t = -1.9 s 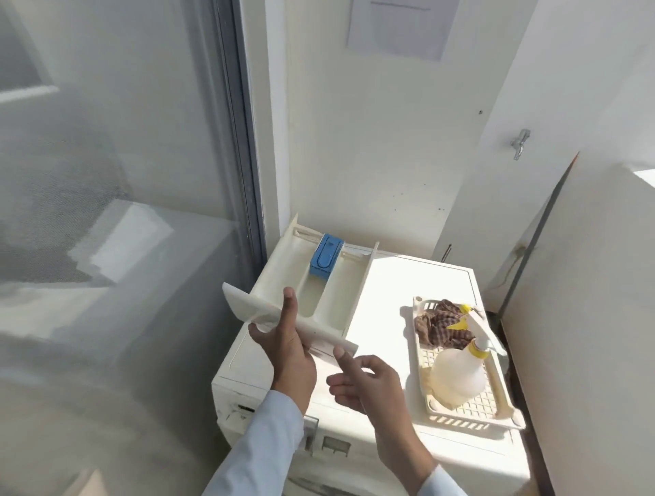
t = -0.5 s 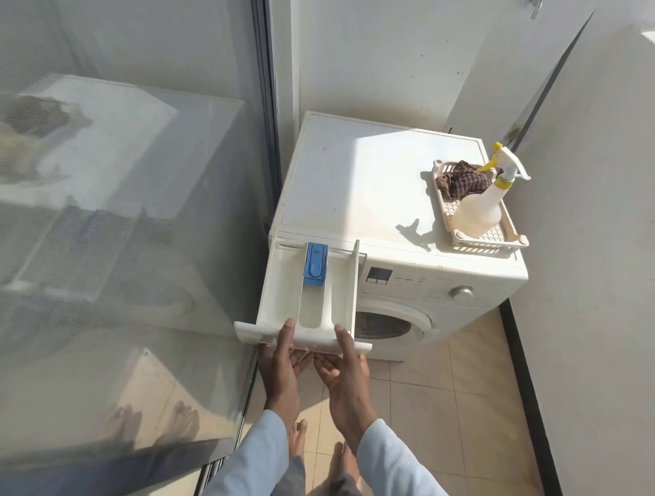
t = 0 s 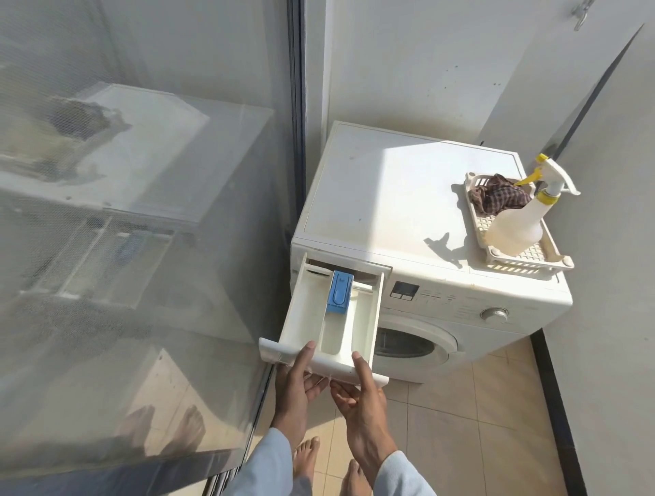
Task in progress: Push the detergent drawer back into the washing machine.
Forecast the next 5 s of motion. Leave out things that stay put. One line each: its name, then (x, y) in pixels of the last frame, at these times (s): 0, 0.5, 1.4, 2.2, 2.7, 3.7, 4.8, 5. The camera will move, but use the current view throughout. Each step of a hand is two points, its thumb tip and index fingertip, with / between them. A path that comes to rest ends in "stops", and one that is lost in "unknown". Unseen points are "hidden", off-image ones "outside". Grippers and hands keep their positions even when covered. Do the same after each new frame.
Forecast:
right hand: (349, 358)/(351, 370) (352, 354)/(352, 366) (351, 351)/(354, 363) (344, 349)/(348, 364) (348, 348)/(347, 362) (347, 349)/(348, 362) (347, 347)/(352, 361) (348, 340)/(350, 357)

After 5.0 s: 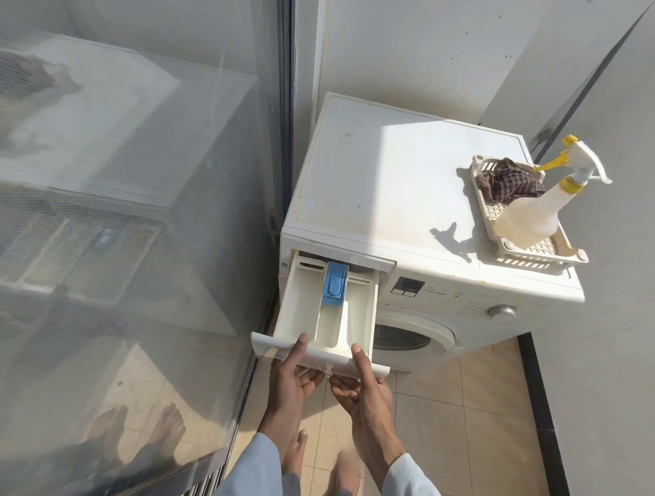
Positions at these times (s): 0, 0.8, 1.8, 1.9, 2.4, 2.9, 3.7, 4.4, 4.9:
white detergent drawer with blue insert: (327, 312) (333, 283) (336, 269) (336, 269) (334, 268) (329, 293) (326, 299) (329, 285) (333, 275)
left hand: (306, 341)/(302, 342) (322, 259)/(320, 272) (318, 243)/(318, 264) (319, 241)/(317, 260) (319, 245)/(316, 260) (308, 296)/(306, 305) (299, 317)/(296, 332) (318, 264)/(316, 283) (321, 243)/(320, 266)
right hand: (351, 348)/(350, 362) (365, 264)/(354, 289) (372, 247)/(346, 279) (372, 244)/(347, 272) (367, 252)/(348, 272) (362, 302)/(342, 316) (359, 330)/(339, 353) (366, 276)/(348, 300) (368, 253)/(350, 277)

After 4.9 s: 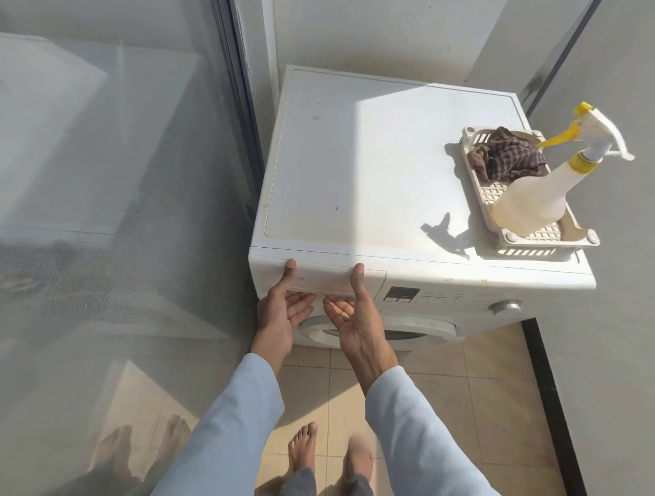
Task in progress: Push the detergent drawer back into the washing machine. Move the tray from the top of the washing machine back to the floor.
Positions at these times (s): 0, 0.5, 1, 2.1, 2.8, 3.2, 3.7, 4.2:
white detergent drawer with blue insert: (319, 278) (328, 290) (328, 290) hidden hidden hidden hidden hidden
cream plastic tray with spray bottle and cloth: (523, 195) (523, 195) (524, 197) (530, 214) (641, 348) (502, 377) (438, 363) (430, 361)
left hand: (297, 263)/(302, 280) (379, 190)/(366, 229) (531, 111)/(505, 139) (522, 139)/(523, 139) (654, 293)/(628, 280) (507, 338)/(491, 323) (445, 339)/(435, 322) (436, 338)/(426, 322)
right hand: (352, 266)/(336, 291) (487, 230)/(455, 260) (605, 230)/(585, 243) (607, 248)/(605, 259) outside (542, 413)/(535, 416) (466, 395)/(463, 396) (455, 392)/(451, 392)

